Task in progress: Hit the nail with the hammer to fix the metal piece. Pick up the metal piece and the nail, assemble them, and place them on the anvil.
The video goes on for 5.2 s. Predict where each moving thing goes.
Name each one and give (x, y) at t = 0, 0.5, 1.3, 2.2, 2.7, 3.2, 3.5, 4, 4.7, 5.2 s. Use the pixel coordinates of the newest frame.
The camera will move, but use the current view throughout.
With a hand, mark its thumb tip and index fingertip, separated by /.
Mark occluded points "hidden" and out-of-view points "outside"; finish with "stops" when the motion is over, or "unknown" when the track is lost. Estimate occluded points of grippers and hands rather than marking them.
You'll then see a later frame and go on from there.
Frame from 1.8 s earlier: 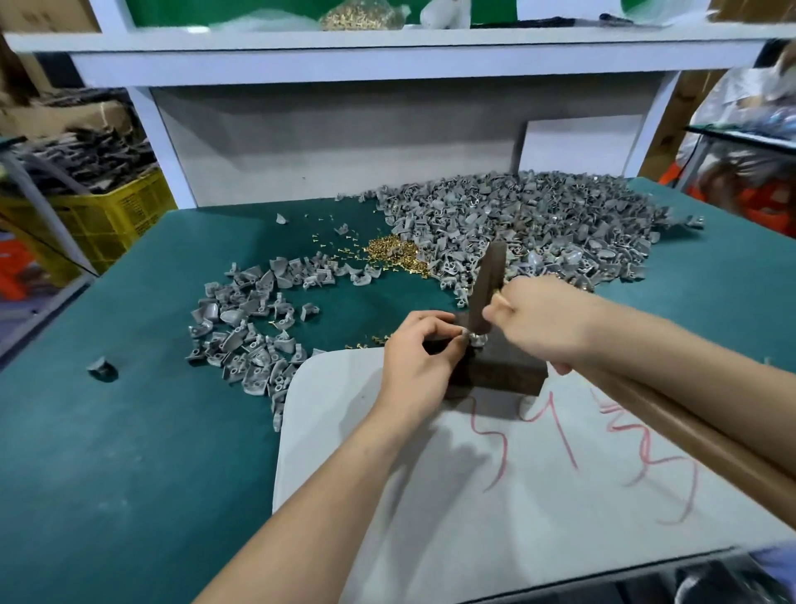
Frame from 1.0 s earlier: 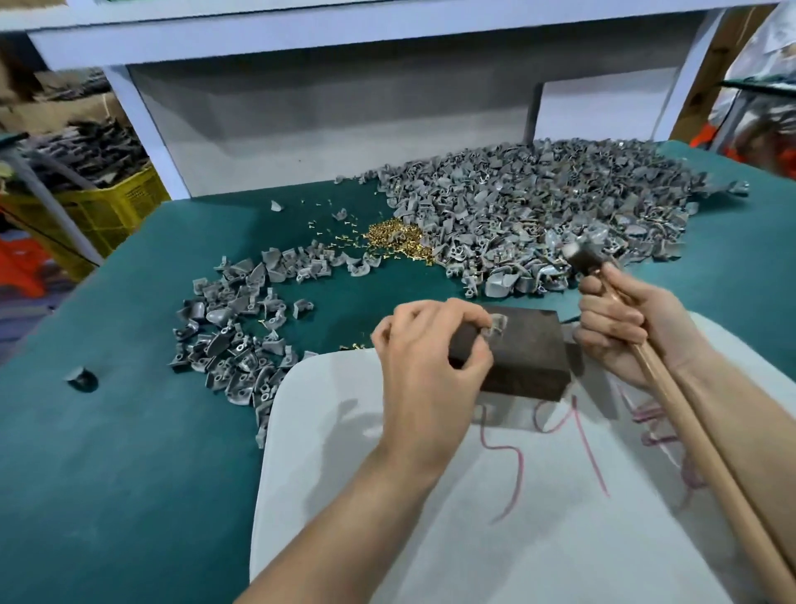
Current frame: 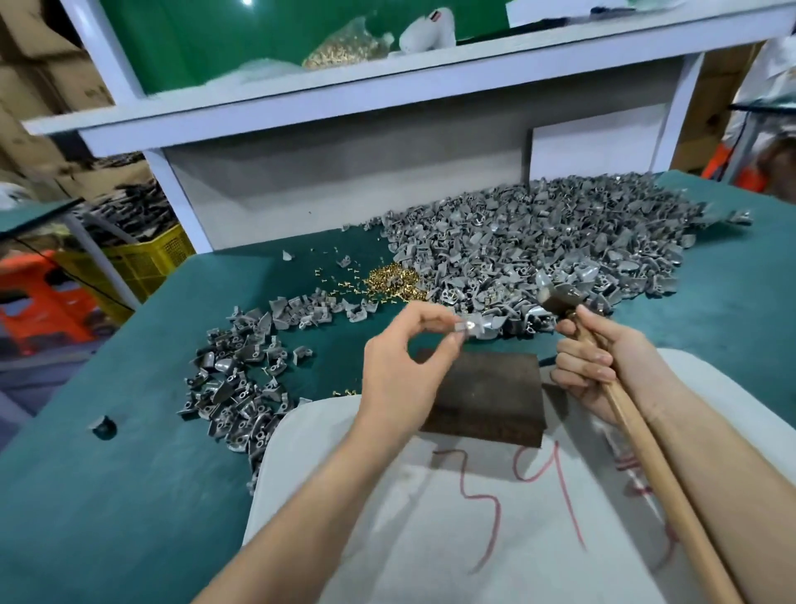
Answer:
wooden-handled hammer: (637, 430) (626, 427) (615, 419) (593, 430) (616, 445) (592, 352) stops
small grey metal piece: hidden hidden hidden hidden hidden hidden (433, 364) (440, 361) (453, 365) (457, 365)
left hand: (463, 332)/(460, 324) (291, 376)/(305, 364) (355, 307)/(360, 292) (378, 371)/(385, 369) (416, 354)/(421, 350) (437, 365)/(440, 357) (452, 371)/(445, 351) (454, 374)/(448, 339) (465, 378)/(456, 345) (465, 384)/(460, 349)
right hand: (569, 306)/(569, 328) (558, 311)/(561, 334) (547, 308)/(550, 331) (532, 321)/(535, 351) (574, 341)/(600, 354) (458, 377)/(456, 367) (457, 373)/(458, 366) (466, 370)/(470, 361) (456, 360)/(460, 364) (465, 372)/(467, 375)

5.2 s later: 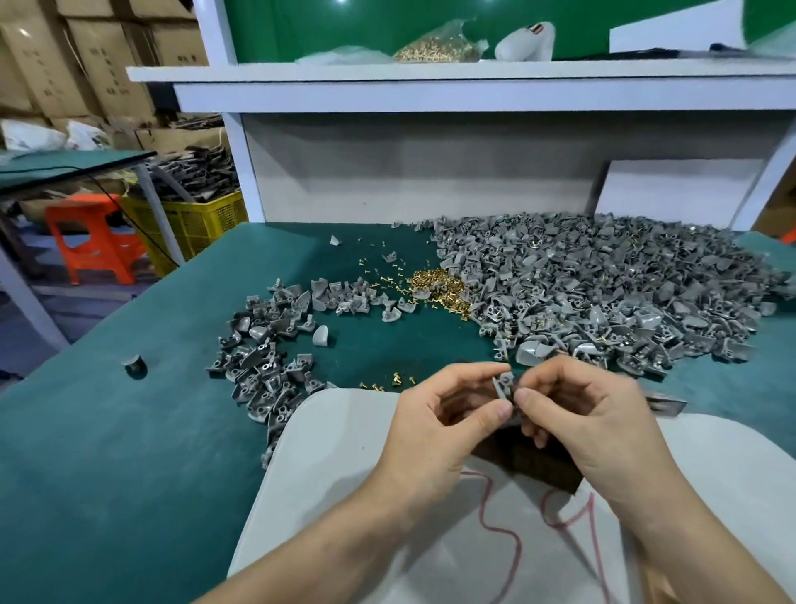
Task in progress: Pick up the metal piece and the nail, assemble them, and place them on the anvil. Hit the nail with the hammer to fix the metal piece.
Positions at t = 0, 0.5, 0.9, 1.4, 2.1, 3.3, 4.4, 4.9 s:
wooden-handled hammer: (665, 405) (665, 405) (665, 405) (665, 405) (665, 405) (665, 405) (769, 492) (660, 535)
small grey metal piece: (504, 386) (504, 387) (501, 387) (502, 393) (504, 395) (504, 387) (481, 396) (482, 401)
tiny brass nail: hidden (514, 391) (511, 395) hidden hidden hidden (477, 390) (480, 395)
left hand: (507, 408)/(511, 369) (508, 407)/(514, 373) (502, 407)/(507, 375) (509, 414)/(510, 380) (505, 415)/(511, 381) (502, 406)/(510, 376) (471, 392)/(476, 393) (467, 399)/(472, 393)
right hand: (509, 395)/(514, 399) (512, 389)/(513, 383) (507, 391)/(507, 387) (506, 397)/(511, 407) (506, 397)/(513, 408) (509, 389)/(508, 400) (639, 423)/(649, 418) (512, 374)/(528, 405)

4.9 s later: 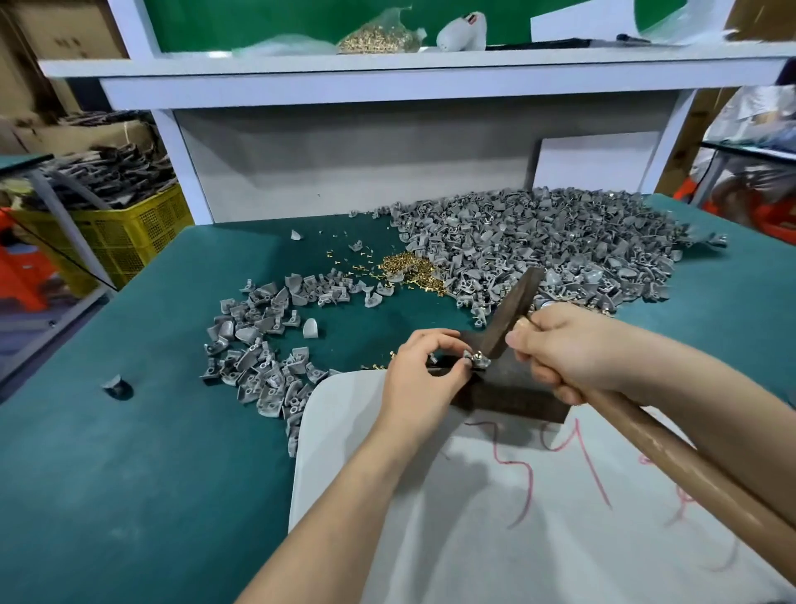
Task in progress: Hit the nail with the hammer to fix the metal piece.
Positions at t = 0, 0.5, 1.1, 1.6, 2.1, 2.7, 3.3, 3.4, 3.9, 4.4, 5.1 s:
wooden-handled hammer: (641, 430) (646, 433) (652, 427) (678, 414) (675, 422) (656, 426) (651, 435) (651, 411) (655, 446) (648, 472) (648, 472)
left hand: (464, 362)/(470, 355) (464, 364)/(470, 359) (470, 365)/(472, 363) (470, 366)/(475, 363) (474, 358)/(479, 360) (472, 366)/(477, 360) (476, 368)/(479, 362) (475, 366)/(479, 360) (479, 361)/(481, 365) (476, 368)/(481, 363) (484, 368)/(486, 366)
right hand: (505, 333)/(524, 355) (493, 308)/(534, 349) (498, 303)/(521, 350) (513, 289)/(544, 329) (584, 329)/(597, 357) (500, 318)/(539, 355) (500, 300)/(518, 337) (496, 290)/(518, 327) (571, 323)/(581, 355) (498, 344)/(487, 339) (489, 358)/(494, 371)

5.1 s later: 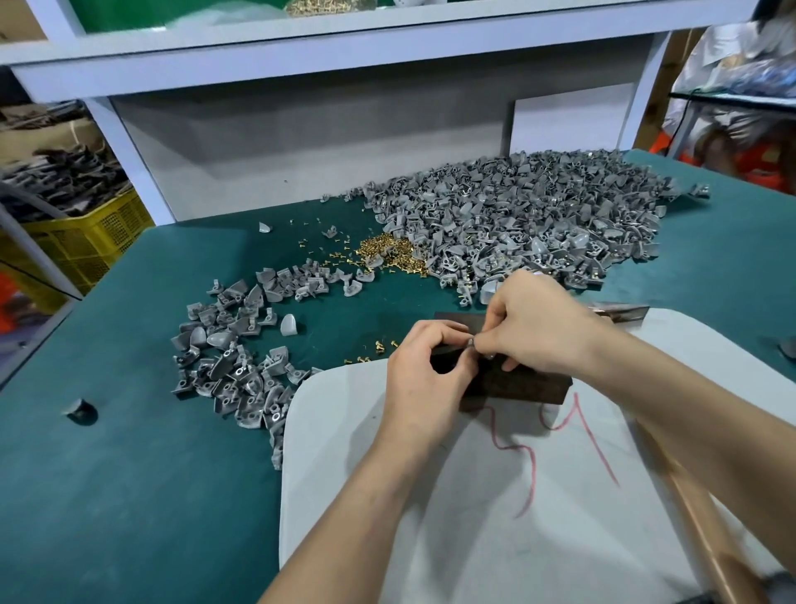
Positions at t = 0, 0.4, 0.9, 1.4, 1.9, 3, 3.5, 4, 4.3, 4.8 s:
wooden-handled hammer: (678, 479) (678, 479) (678, 479) (678, 479) (655, 432) (685, 416) (679, 442) (698, 415) (688, 435) (683, 402)
small grey metal piece: (474, 342) (480, 346) stops
right hand: (480, 339)/(486, 352) (474, 341)/(478, 346) (485, 336)/(483, 345) (486, 344)/(481, 345) (584, 319)/(623, 341) (486, 298)/(513, 339) (485, 298)/(518, 343) (493, 272)/(531, 321) (494, 292)/(533, 339) (566, 281)/(592, 313)

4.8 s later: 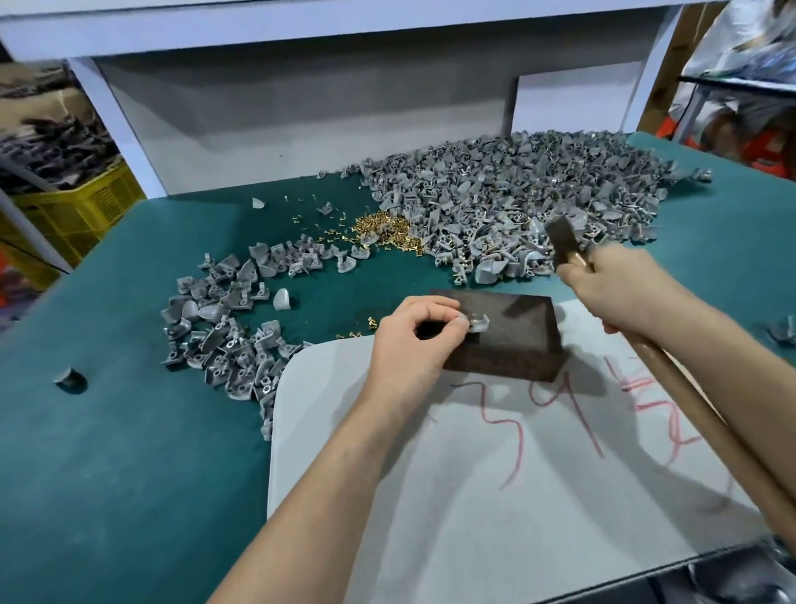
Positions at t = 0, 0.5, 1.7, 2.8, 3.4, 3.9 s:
wooden-handled hammer: (672, 380) (658, 398) (650, 450) (650, 450) (693, 408) (710, 440)
left hand: (465, 321)/(470, 325) (465, 321)/(470, 330) (475, 334)/(463, 337) (479, 331)/(465, 336) (470, 329)/(475, 326) (471, 327)/(478, 324)
right hand: (562, 260)/(587, 292) (555, 293)/(580, 316) (485, 308)/(484, 307) (482, 306)/(477, 308) (589, 318)/(602, 331) (503, 271)/(544, 334)

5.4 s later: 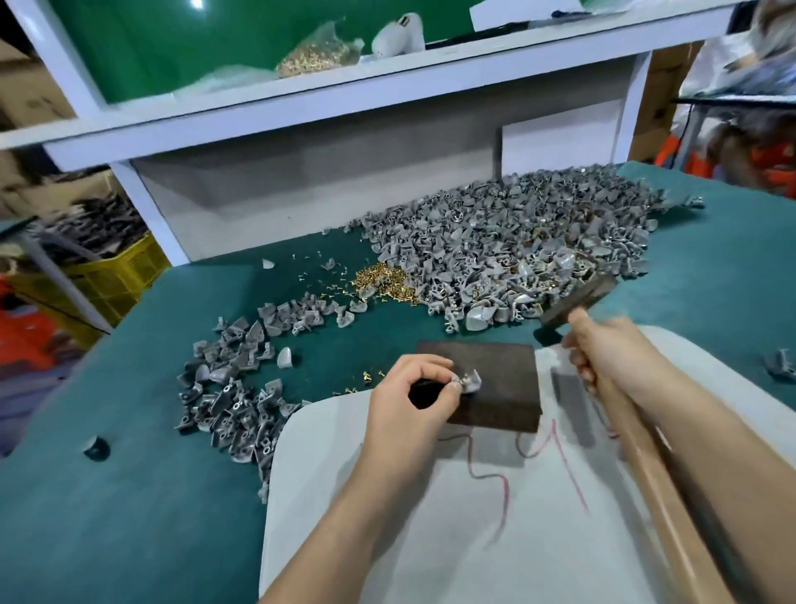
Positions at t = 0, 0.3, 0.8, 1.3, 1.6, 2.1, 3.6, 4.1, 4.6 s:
wooden-handled hammer: (641, 448) (640, 431) (640, 433) (639, 435) (639, 433) (589, 456) (579, 479) (604, 458) (612, 421)
small grey metal piece: (469, 382) (469, 380) (472, 380) (473, 382) (461, 377) (444, 375) hidden (452, 372) (457, 370)
tiny brass nail: (466, 377) (466, 374) (467, 375) (468, 377) (458, 372) hidden hidden (449, 369) (453, 367)
left hand: (457, 385)/(460, 391) (454, 381)/(458, 391) (456, 382)/(461, 392) (456, 382)/(461, 391) (445, 380)/(448, 384) (432, 362)/(437, 354) (441, 358)/(441, 347) (438, 364)/(445, 353) (444, 369)/(447, 365)
right hand: (571, 305)/(565, 339) (567, 320)/(578, 350) (567, 324)/(576, 352) (565, 327)/(576, 351) (564, 326)/(575, 351) (474, 350)/(505, 371) (473, 356)/(504, 381) (486, 332)/(519, 370) (473, 325)/(516, 349)

